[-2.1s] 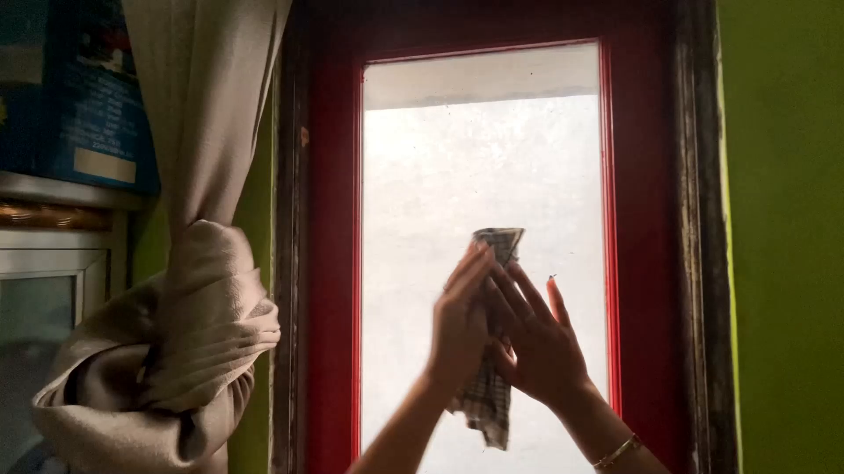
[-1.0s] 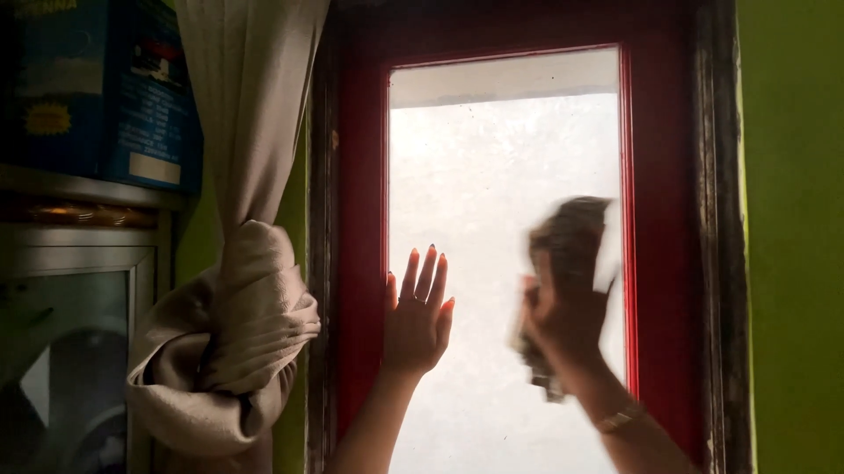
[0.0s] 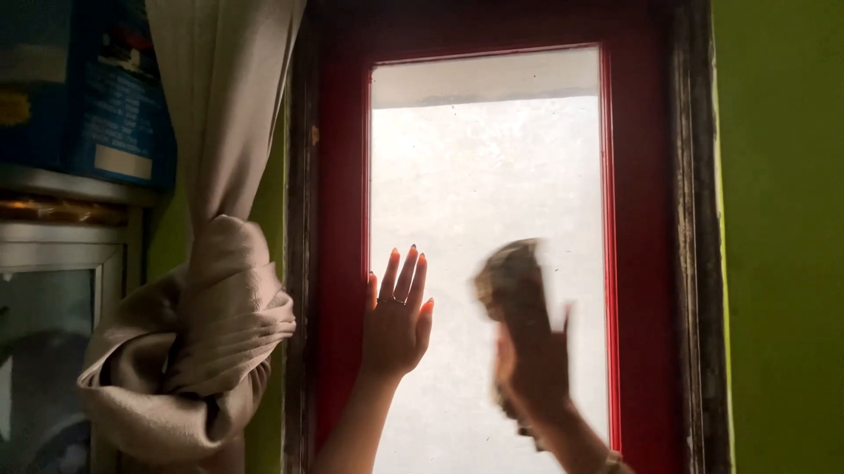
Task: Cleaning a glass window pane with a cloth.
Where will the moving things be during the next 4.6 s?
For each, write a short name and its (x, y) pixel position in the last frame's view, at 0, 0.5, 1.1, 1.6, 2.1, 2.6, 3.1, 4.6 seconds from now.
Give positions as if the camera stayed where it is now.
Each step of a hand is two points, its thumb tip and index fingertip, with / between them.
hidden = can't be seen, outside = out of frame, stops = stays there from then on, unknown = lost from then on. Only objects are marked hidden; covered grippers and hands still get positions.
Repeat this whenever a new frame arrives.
checkered cleaning cloth: (518, 332) (574, 301) (544, 290) (450, 322) (513, 345) (571, 286) (474, 303) (476, 324)
right hand: (503, 329)/(506, 285) (536, 279)/(557, 235) (521, 280)/(524, 238) (440, 332)/(434, 285) (494, 339)/(504, 298) (552, 271)/(562, 230) (460, 310)/(453, 262) (459, 328)/(460, 284)

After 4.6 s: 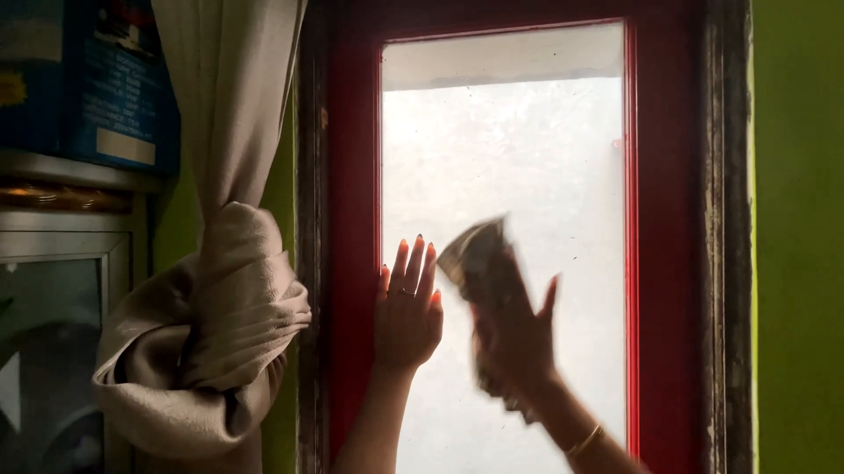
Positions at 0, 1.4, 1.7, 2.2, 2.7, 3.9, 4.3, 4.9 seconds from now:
checkered cleaning cloth: (491, 309) (488, 295) (592, 323) (551, 274) (475, 319) (472, 305) (508, 311) (423, 310)
left hand: (430, 293)/(427, 246) (428, 296)/(428, 249) (427, 295)/(425, 249) (426, 296)/(429, 251) (426, 300)/(427, 253) (454, 316)/(468, 282) (527, 318)/(503, 271) (444, 304)/(424, 260)
right hand: (473, 314)/(474, 269) (471, 294)/(464, 251) (562, 303)/(575, 262) (526, 267)/(526, 224) (459, 329)/(449, 280) (541, 272)/(554, 226) (539, 276)/(548, 233) (539, 278)/(548, 232)

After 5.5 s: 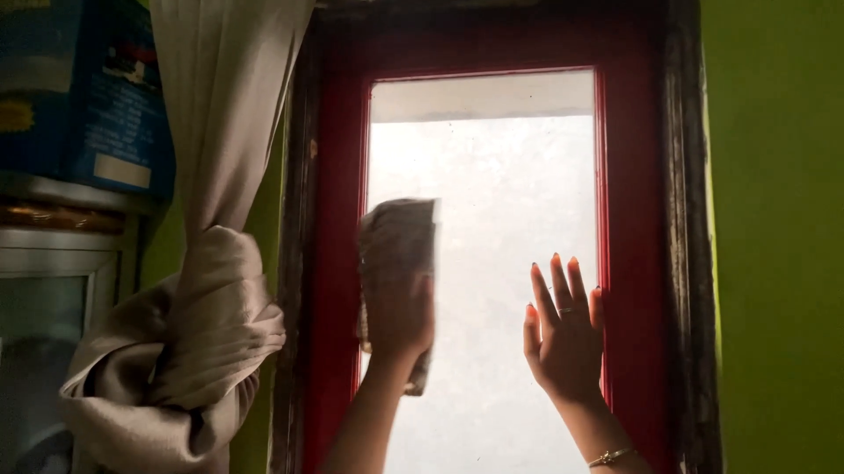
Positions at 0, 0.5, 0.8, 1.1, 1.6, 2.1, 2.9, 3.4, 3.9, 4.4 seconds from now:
checkered cleaning cloth: (398, 290) (479, 324) (392, 305) (442, 335) (390, 309) (443, 297) (425, 292) (488, 350) (404, 338) (434, 297)
left hand: (426, 273)/(416, 237) (505, 327)/(516, 287) (423, 296)/(410, 256) (476, 326)/(462, 291) (424, 296)/(403, 251) (468, 288)/(473, 249) (459, 281)/(453, 237) (522, 353)/(522, 308) (438, 326)/(414, 285) (464, 290)/(476, 245)
right hand: (531, 306)/(535, 265) (537, 308)/(543, 267) (537, 313)/(540, 269) (534, 313)/(538, 269) (532, 316)/(538, 273) (531, 314)/(537, 272) (540, 316)/(540, 271) (530, 317)/(535, 276) (542, 317)/(542, 273) (547, 319)/(536, 272)

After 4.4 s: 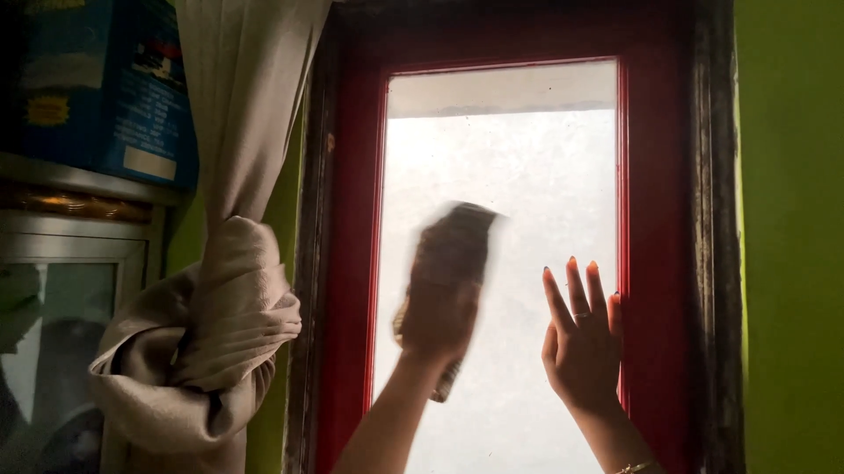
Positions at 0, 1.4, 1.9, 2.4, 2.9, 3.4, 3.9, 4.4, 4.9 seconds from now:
checkered cleaning cloth: (446, 292) (487, 289) (561, 359) (583, 285) (476, 322) (578, 337) (510, 291) (481, 352) (595, 331)
left hand: (475, 285)/(487, 241) (449, 282)/(427, 235) (446, 281)/(427, 238) (441, 279)/(431, 238) (438, 281)/(429, 241) stops
right hand: (558, 315)/(547, 269) (440, 298)/(477, 260) (537, 359)/(534, 309) (545, 290)/(555, 261) (463, 331)/(456, 292) (538, 332)/(560, 291) (487, 300)/(481, 265) (459, 360)/(458, 318) (558, 322)/(574, 283)

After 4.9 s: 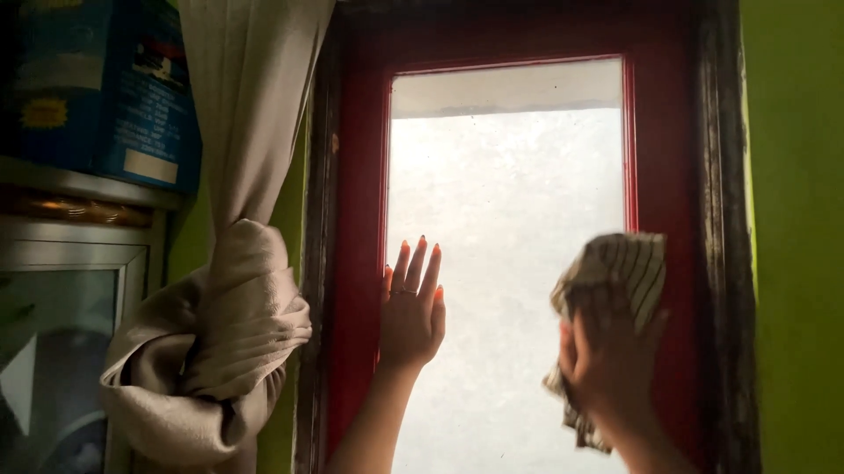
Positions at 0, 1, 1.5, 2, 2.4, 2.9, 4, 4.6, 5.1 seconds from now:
checkered cleaning cloth: (604, 334) (496, 335) (577, 335) (590, 317) (484, 329) (546, 332) (576, 300) (497, 326) (503, 334)
left hand: (436, 289)/(434, 246) (445, 289)/(441, 249) (442, 293)/(438, 249) (440, 294)/(439, 252) (440, 296)/(440, 254) (438, 297)/(438, 255) (440, 304)/(440, 258) (488, 337)/(479, 290) (517, 366)/(520, 311)
right hand: (566, 326)/(581, 286) (477, 339)/(476, 296) (542, 330)/(552, 304) (561, 308)/(554, 275) (474, 332)/(462, 297) (524, 321)/(529, 292) (544, 301)/(542, 272) (517, 313)/(530, 262) (543, 311)/(550, 264)

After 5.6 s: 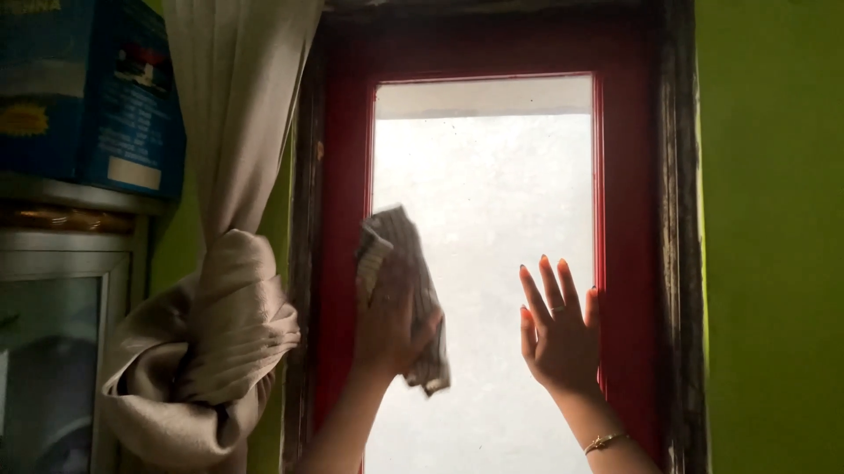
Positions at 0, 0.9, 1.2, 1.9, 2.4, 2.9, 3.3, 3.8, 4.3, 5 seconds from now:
checkered cleaning cloth: (401, 298) (435, 332) (443, 310) (392, 284) (438, 303) (477, 332) (455, 335) (423, 316) (401, 307) (409, 299)
left hand: (437, 311)/(409, 258) (452, 303)/(458, 263) (459, 310)/(468, 272) (420, 276)/(408, 231) (459, 308)/(462, 266) (498, 338)/(501, 299) (477, 324)/(464, 278) (447, 306)/(427, 267) (430, 300)/(407, 258) (437, 286)/(412, 245)
right hand: (524, 308)/(523, 266) (525, 311)/(531, 268) (530, 310)/(534, 266) (529, 309)/(535, 264) (530, 310)/(536, 266) (529, 313)/(536, 270) (534, 312)/(541, 268) stops

